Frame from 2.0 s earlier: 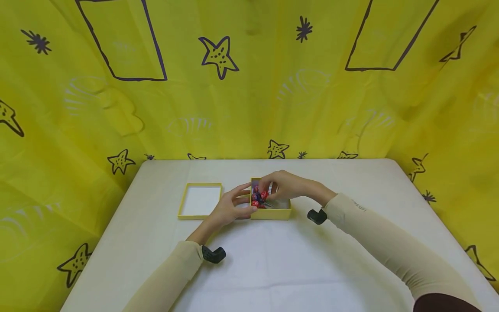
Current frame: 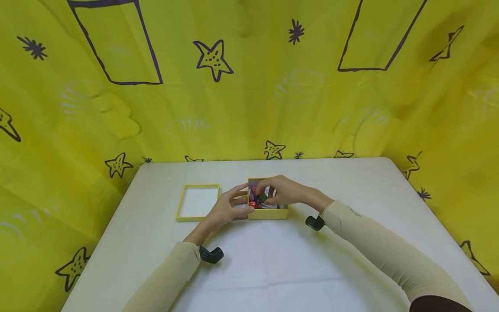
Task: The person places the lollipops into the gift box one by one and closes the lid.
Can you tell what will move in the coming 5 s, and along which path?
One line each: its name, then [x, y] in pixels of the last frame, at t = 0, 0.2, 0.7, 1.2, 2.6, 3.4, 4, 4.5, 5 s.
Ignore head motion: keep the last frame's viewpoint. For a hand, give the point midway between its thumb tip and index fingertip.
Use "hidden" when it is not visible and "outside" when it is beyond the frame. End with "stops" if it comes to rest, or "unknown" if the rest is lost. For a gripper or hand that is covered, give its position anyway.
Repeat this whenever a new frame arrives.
left hand: [255, 196] [255, 197] [255, 196] [254, 196] [202, 178] [186, 190] [184, 200] [185, 203] [184, 194]
right hand: [264, 201] [266, 200] [267, 198] [267, 196] [233, 183] [218, 190] [221, 198] [220, 200] [222, 193]

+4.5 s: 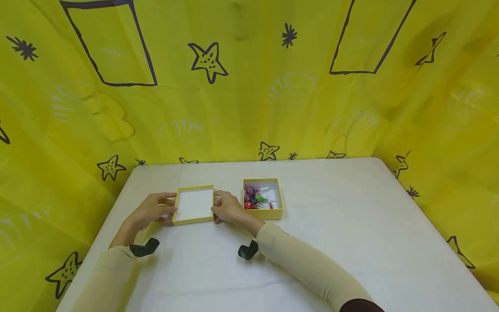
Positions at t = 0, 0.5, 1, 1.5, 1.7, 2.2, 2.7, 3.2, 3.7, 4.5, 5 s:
yellow gift box lid: [194, 205] [194, 197] [203, 174] [218, 162] [225, 160] [232, 159] [245, 164] [259, 178] [262, 188] [263, 190] [262, 193]
left hand: [180, 205] [179, 196] [185, 174] [201, 162] [207, 164] [213, 164] [226, 167] [242, 186] [246, 197] [248, 199] [248, 203]
right hand: [216, 201] [218, 194] [226, 170] [241, 155] [248, 153] [255, 152] [269, 161] [282, 180] [285, 196] [285, 200] [284, 204]

